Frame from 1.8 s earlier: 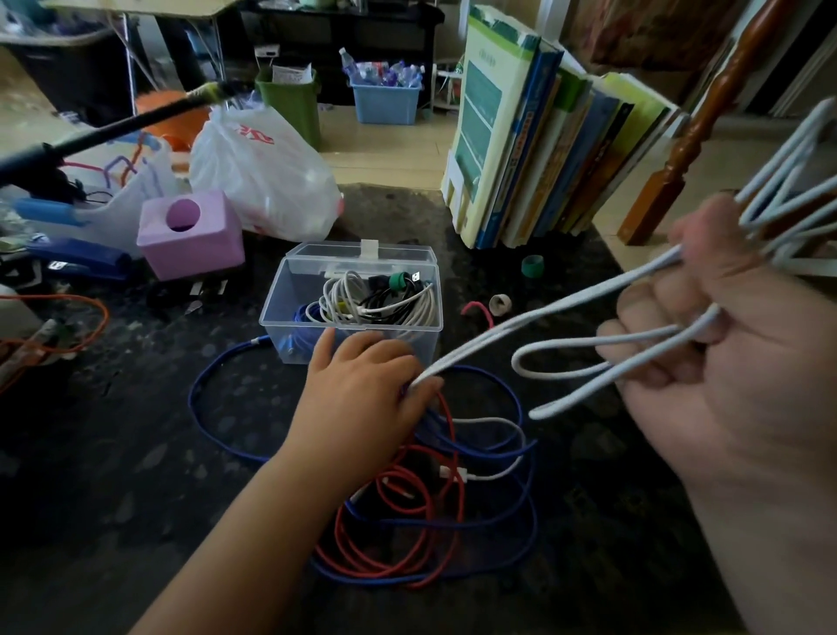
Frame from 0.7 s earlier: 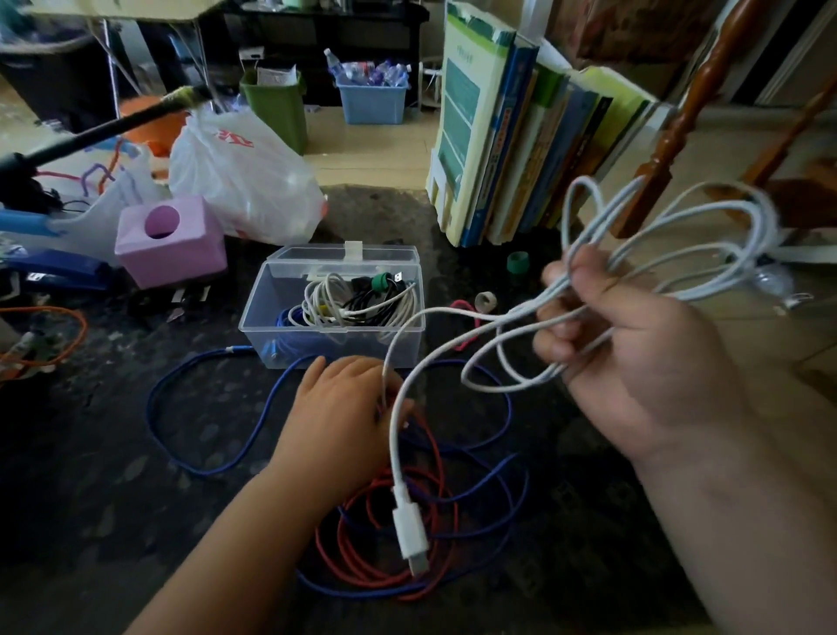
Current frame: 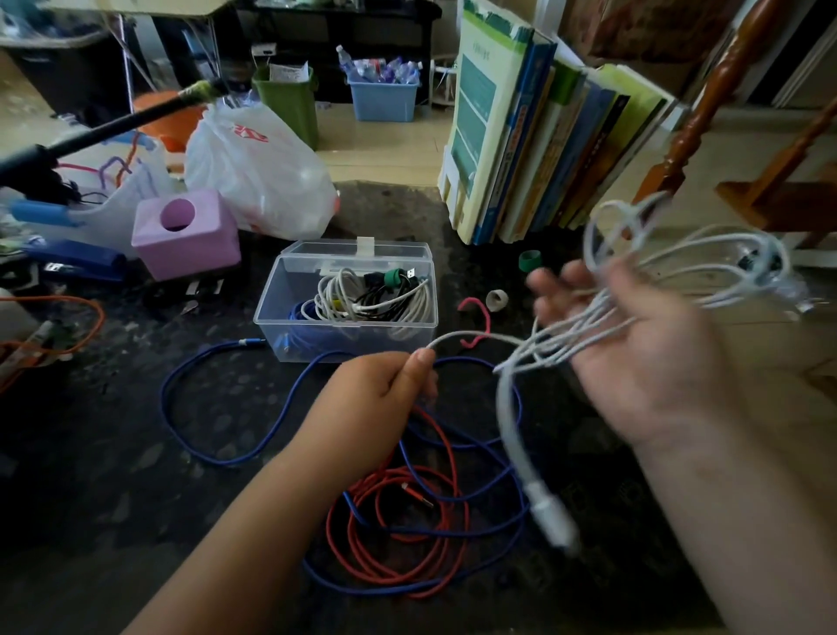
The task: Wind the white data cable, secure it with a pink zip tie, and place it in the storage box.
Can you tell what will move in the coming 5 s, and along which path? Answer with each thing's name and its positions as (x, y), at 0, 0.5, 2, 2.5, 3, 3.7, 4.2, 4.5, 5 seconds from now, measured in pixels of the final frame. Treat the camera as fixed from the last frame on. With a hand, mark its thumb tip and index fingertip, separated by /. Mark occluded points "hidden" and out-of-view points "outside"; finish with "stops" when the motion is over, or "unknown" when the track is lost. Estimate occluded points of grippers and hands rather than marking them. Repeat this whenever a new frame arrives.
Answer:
white data cable: (615, 299) (553, 336) (522, 350) (469, 331) (494, 369) (431, 489) (454, 368) (452, 351) (376, 354)
left hand: (427, 347)/(432, 390) (435, 337)/(460, 378) (328, 254)/(361, 293) unknown
right hand: (605, 259)/(585, 259) (538, 294)/(525, 299) (536, 374)/(602, 407) (460, 369)/(441, 299) (494, 341)/(499, 361) (390, 503)/(375, 494) (494, 330)/(509, 349) (539, 291)/(550, 327) (421, 403)/(449, 443)

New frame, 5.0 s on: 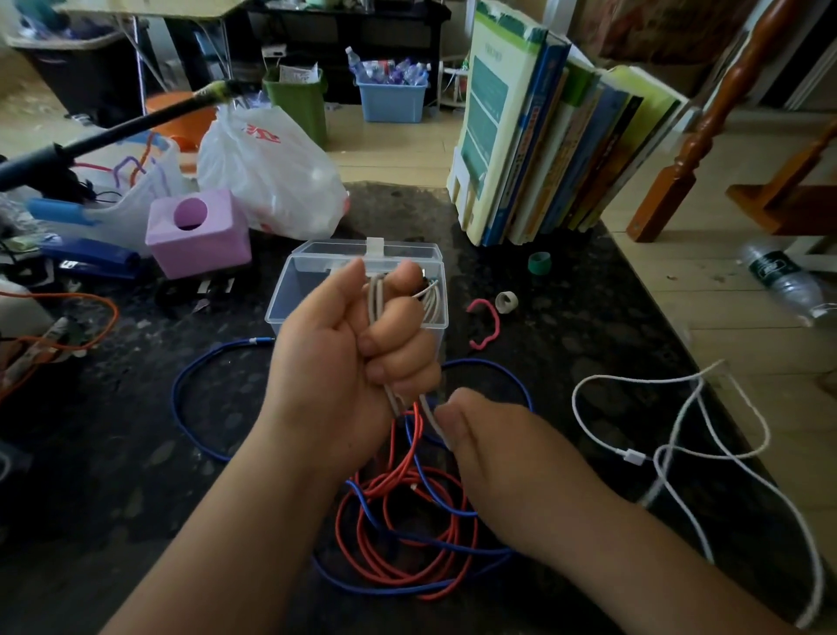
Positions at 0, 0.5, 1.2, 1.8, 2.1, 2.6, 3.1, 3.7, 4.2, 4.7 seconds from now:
white data cable: (390, 354) (402, 338) (392, 306) (448, 389) (491, 339) (444, 339) (362, 337) (470, 383) (394, 335) (396, 318)
left hand: (374, 264)/(413, 286) (429, 373)/(456, 363) (301, 233)/(454, 271) (423, 292)/(490, 418) (489, 346)/(474, 409) (414, 271)/(487, 315) (292, 245)/(423, 289) (408, 270)/(443, 399) (280, 238)/(402, 275) (432, 327)/(453, 310)
right hand: (434, 404)/(461, 444) (410, 451)/(418, 449) (460, 385)/(464, 447) (455, 408)/(459, 421) (519, 328)/(505, 354) (476, 350)/(506, 419) (383, 495)/(409, 475) (522, 339)/(508, 375) (443, 404)/(457, 442) (438, 459)/(442, 467)

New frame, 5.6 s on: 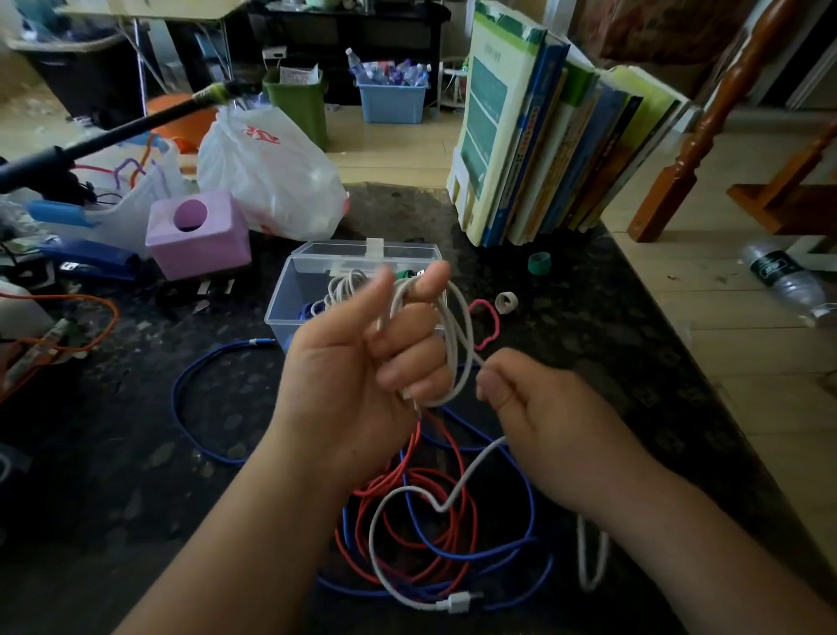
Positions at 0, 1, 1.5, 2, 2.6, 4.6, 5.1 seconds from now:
white data cable: (438, 334) (376, 310) (455, 394) (438, 331) (434, 365) (369, 333) (459, 385)
left hand: (393, 263)/(450, 278) (412, 329)/(426, 300) (460, 331)/(470, 434) (314, 232)/(464, 259) (503, 366)/(483, 419) (334, 260)/(403, 295) (448, 323)/(479, 412)
right hand: (480, 371)/(489, 399) (404, 485)/(387, 492) (485, 377)/(499, 385) (423, 421)/(426, 453) (464, 446)/(470, 424) unknown

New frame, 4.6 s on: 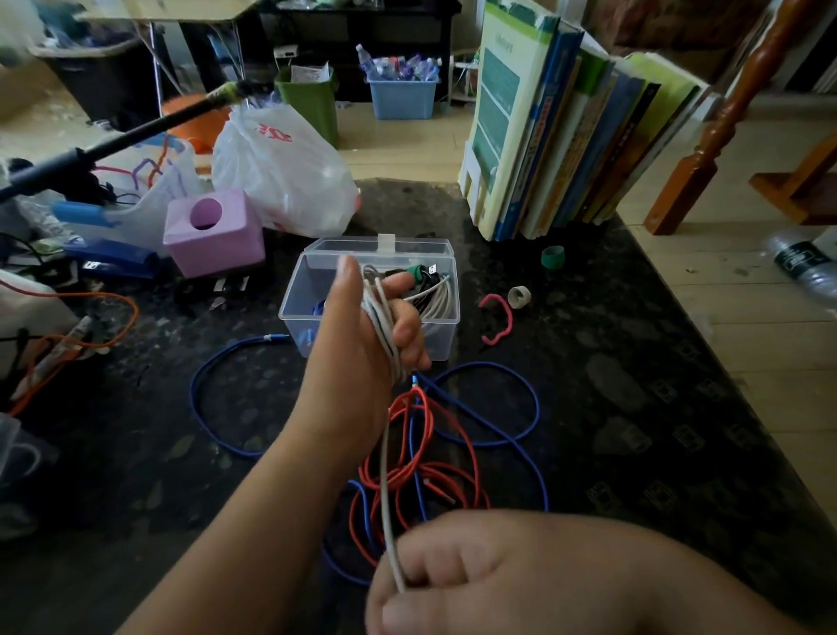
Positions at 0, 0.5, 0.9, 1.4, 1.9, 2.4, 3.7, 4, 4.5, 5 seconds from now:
white data cable: (382, 327) (472, 378) (500, 362) (494, 344) (476, 374) (464, 395) (430, 370) (452, 374) (484, 386) (467, 380)
pink zip tie: (504, 317) (504, 317) (504, 317) (504, 317) (504, 317) (504, 317) (459, 358) (467, 366) hidden hidden
left hand: (346, 254)/(416, 289) (461, 316)/(493, 406) (472, 300)/(465, 391) (459, 286)/(464, 370) (502, 325)/(497, 362) (471, 317)/(472, 352) (423, 297)/(416, 329) (456, 303)/(457, 340) (525, 339)/(511, 365) (518, 383)/(498, 345)

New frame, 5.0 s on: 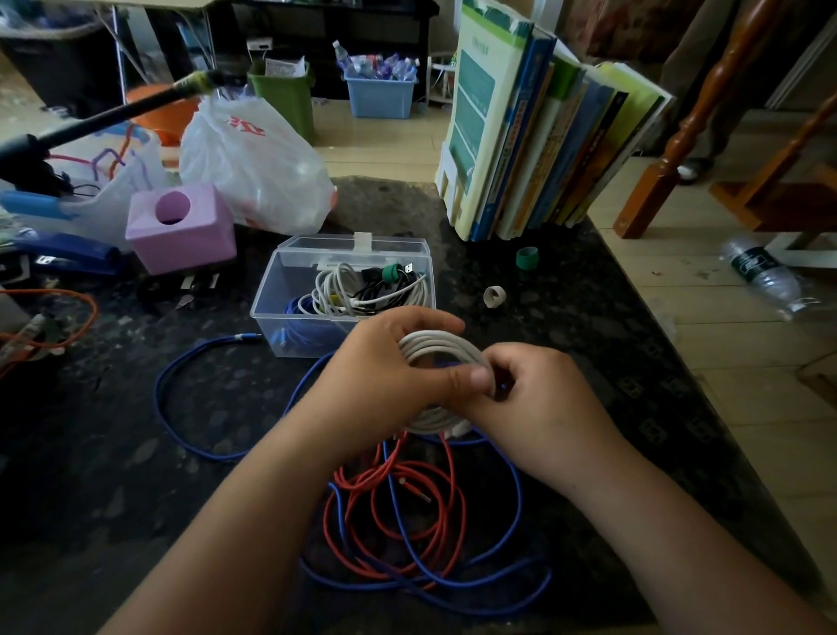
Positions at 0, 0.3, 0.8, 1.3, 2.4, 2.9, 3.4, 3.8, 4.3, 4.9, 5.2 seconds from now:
white data cable: (442, 377) (447, 391) (448, 385) (424, 378) (426, 368) (437, 368) (426, 367) (414, 367) (426, 371) (423, 375) (400, 334)
pink zip tie: hidden hidden hidden (458, 381) (456, 380) (471, 384) (451, 383) (451, 362) (460, 361) (433, 345) (421, 338)
left hand: (492, 380)/(473, 343) (474, 390)/(454, 381) (472, 365)/(459, 370) (445, 337)/(450, 358) (453, 329)/(456, 344) (460, 341)/(457, 336) (453, 349)/(446, 340) (435, 326)/(433, 342) (445, 329)/(446, 348) (451, 333)/(458, 357) (383, 271)/(383, 300)
right hand: (443, 384)/(469, 397) (430, 399)/(470, 412) (434, 397)/(471, 400) (464, 360)/(445, 367) (451, 366)/(444, 337) (443, 395)/(440, 345) (455, 388)/(429, 364) (455, 357)/(454, 354) (445, 373)/(436, 367) (451, 362)/(432, 363) (425, 321)/(420, 319)

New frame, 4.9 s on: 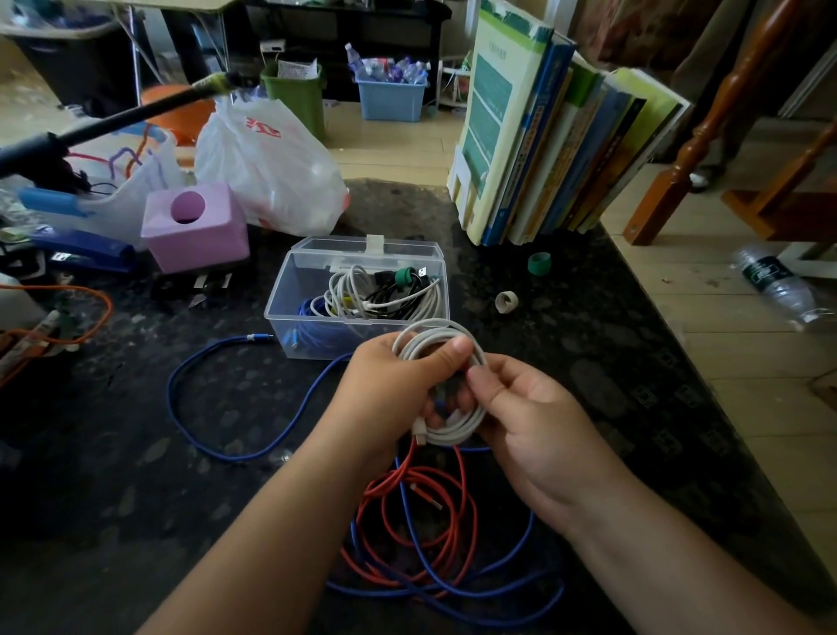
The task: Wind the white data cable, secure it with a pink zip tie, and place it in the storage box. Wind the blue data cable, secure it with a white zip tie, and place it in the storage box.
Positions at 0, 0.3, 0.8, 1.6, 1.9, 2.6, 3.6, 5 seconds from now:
white data cable: (441, 381) (417, 339) (332, 283) stops
pink zip tie: (450, 351) (438, 343) (337, 267) stops
blue data cable: (407, 508) (407, 508) (407, 508) (434, 440) (449, 365) (562, 386) (479, 464) (528, 388)
red cable: (412, 517) (412, 517) (412, 517) (412, 517) (412, 517) (402, 450) (419, 460) (370, 452)
left hand: (468, 339)/(476, 363) (402, 275)/(399, 304) (320, 296)/(327, 294) (377, 351)/(383, 365) (381, 292)/(407, 298) (481, 408)/(478, 431) (404, 446)/(378, 373) (349, 402)/(360, 411)
right hand: (467, 368)/(448, 369) (440, 326)/(435, 324) (346, 255)/(350, 274) (483, 441)/(492, 447) (492, 350)/(489, 354) (800, 204)/(757, 230) (506, 528)/(503, 467) (529, 343)/(541, 383)

